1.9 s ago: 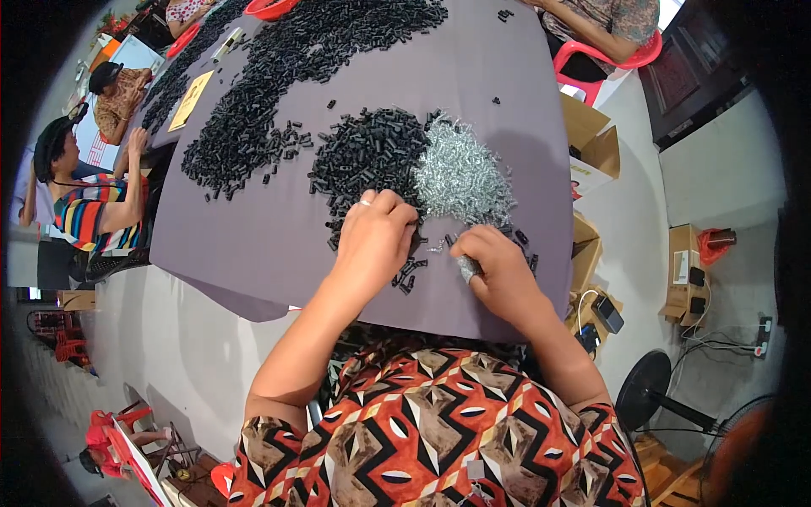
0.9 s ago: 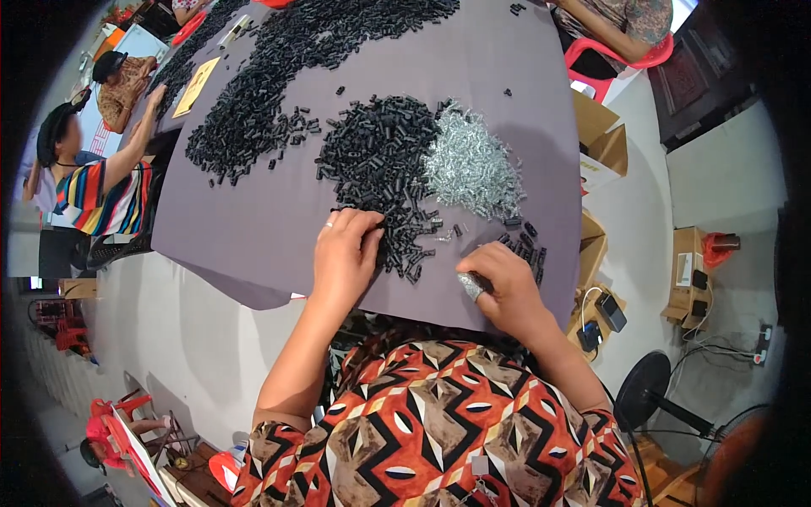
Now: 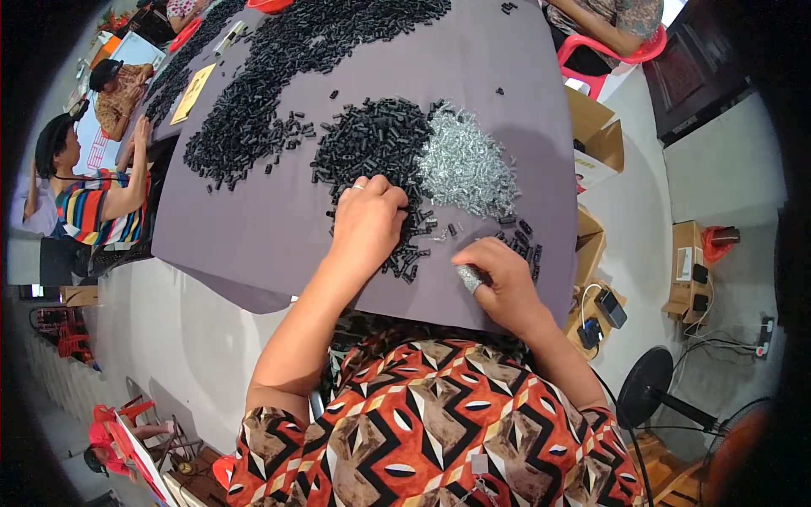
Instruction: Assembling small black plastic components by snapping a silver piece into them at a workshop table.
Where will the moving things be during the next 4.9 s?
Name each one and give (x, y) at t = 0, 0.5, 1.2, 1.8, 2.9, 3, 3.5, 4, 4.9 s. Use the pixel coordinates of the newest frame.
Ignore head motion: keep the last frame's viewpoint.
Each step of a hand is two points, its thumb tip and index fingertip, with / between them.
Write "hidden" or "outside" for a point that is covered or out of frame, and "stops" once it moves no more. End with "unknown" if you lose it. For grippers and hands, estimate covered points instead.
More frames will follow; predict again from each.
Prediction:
small black plastic piece: hidden hidden hidden (447, 265) (447, 269) (450, 270) hidden hidden (433, 285)
left hand: (397, 214)/(399, 203) (407, 222)/(416, 208) (415, 227)/(420, 220) (442, 275)/(445, 259) (434, 260)/(439, 261) (436, 264)/(442, 263) (437, 292)/(444, 294) (438, 311)/(441, 310) (430, 291)/(433, 285)
right hand: (477, 279)/(461, 260) (477, 278)/(462, 260) (479, 277)/(462, 257) (465, 272)/(461, 256) (458, 281)/(457, 267) (458, 282)/(458, 267) (458, 300)/(455, 286) (463, 312)/(445, 300) (460, 280)/(456, 267)

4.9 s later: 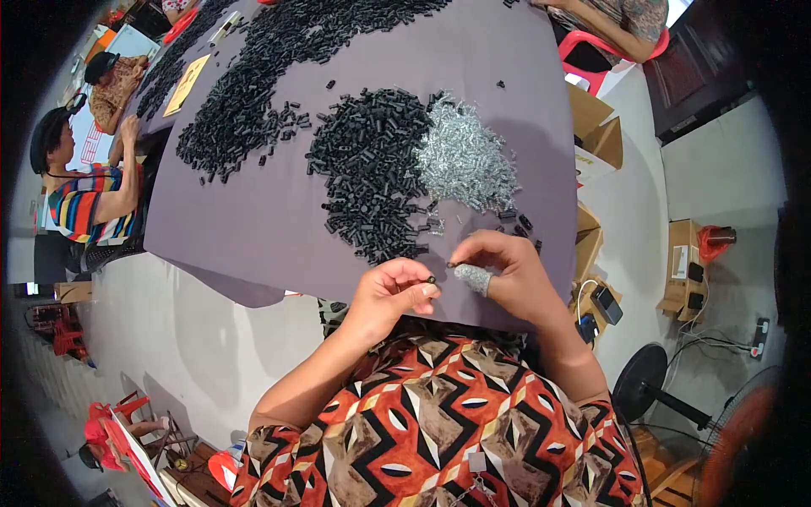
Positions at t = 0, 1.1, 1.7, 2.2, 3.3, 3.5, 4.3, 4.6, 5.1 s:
small black plastic piece: (431, 280) (448, 272) hidden hidden hidden hidden hidden hidden hidden
handful of black plastic pieces: hidden hidden hidden (484, 270) hidden hidden (481, 246) stops
left hand: (428, 286)/(431, 280) (440, 280)/(443, 272) (443, 285)/(454, 288) (424, 254)/(425, 245) (424, 214)/(423, 206) (430, 209)/(428, 202) (429, 228)/(422, 224) (437, 236)/(438, 226) (446, 233)/(435, 232)
right hand: (459, 275)/(455, 262) (461, 297)/(440, 252) (434, 309)/(440, 270) (485, 286)/(482, 248) (464, 255)/(453, 234) (465, 253)/(451, 232) (471, 250)/(455, 223) (475, 250)/(460, 222) (467, 248)/(454, 224)

